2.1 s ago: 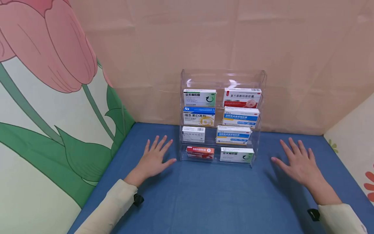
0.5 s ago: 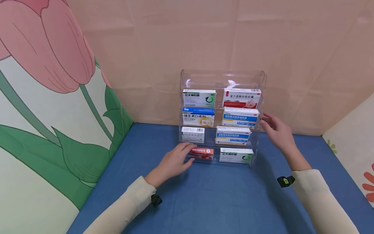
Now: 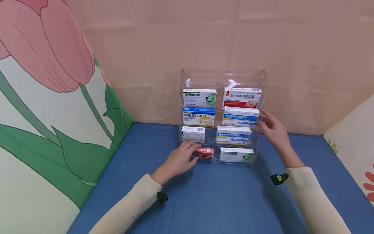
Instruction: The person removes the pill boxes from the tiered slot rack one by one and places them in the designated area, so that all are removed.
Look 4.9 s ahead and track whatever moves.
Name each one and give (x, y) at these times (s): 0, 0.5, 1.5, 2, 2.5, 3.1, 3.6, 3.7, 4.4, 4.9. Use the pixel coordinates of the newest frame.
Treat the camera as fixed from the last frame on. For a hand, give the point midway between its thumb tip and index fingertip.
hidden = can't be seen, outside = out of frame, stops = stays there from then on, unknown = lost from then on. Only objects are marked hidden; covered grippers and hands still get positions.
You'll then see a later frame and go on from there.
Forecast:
small red pill box: (200, 153) (200, 153) (201, 151) (198, 146) (178, 156) (163, 156) (162, 152) (162, 151) stops
left hand: (197, 152) (199, 152) (200, 149) (195, 145) (177, 151) (162, 150) (161, 146) (161, 146) (162, 143) (166, 146)

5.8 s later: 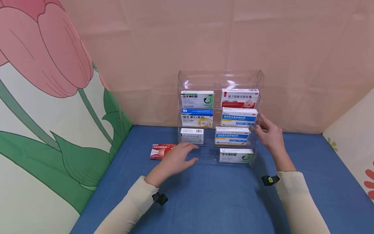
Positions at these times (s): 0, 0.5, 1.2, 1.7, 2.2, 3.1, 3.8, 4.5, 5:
white and green pill box: (236, 155) (236, 155) (236, 155) (237, 156) (235, 153) (215, 158) (183, 165) (153, 162) (133, 157)
left hand: (196, 155) (215, 155) (229, 153) (233, 153) (231, 150) (212, 156) (180, 163) (149, 158) (130, 152)

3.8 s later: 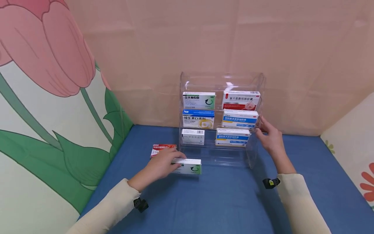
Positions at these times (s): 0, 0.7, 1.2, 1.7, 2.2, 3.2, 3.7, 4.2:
white and green pill box: (185, 166) (156, 163) (136, 158) (131, 155) (134, 153) (138, 152) stops
left hand: (181, 164) (150, 158) (131, 152) (127, 149) (130, 146) (142, 139) (152, 136) (170, 135)

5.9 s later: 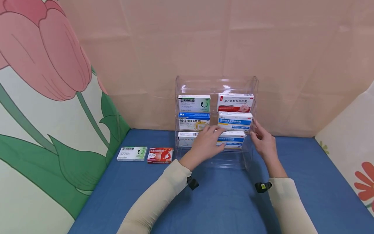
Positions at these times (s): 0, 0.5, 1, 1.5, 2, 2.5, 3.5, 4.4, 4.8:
white pill box with blue and yellow stripe: (228, 140) (228, 140) (229, 140) (229, 141) (229, 141) (230, 135) (209, 157) (176, 172) (166, 176)
left hand: (224, 137) (228, 135) (227, 138) (226, 138) (226, 138) (226, 133) (204, 154) (173, 166) (162, 170)

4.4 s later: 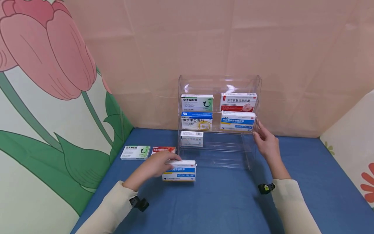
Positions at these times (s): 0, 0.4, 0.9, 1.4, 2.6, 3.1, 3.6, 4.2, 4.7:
white pill box with blue and yellow stripe: (179, 171) (169, 175) (159, 176) (157, 176) (160, 174) stops
left hand: (176, 165) (165, 169) (155, 169) (155, 168) (174, 150) (183, 139) (193, 137) stops

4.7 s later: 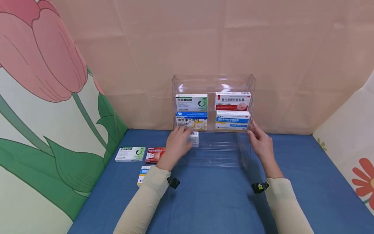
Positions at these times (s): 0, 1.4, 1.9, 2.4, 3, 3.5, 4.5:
small white pill box with barcode: (188, 139) (190, 136) (190, 132) (186, 138) (170, 150) (153, 155) (128, 166)
left hand: (190, 137) (190, 134) (188, 131) (184, 136) (169, 146) (151, 151) (128, 160)

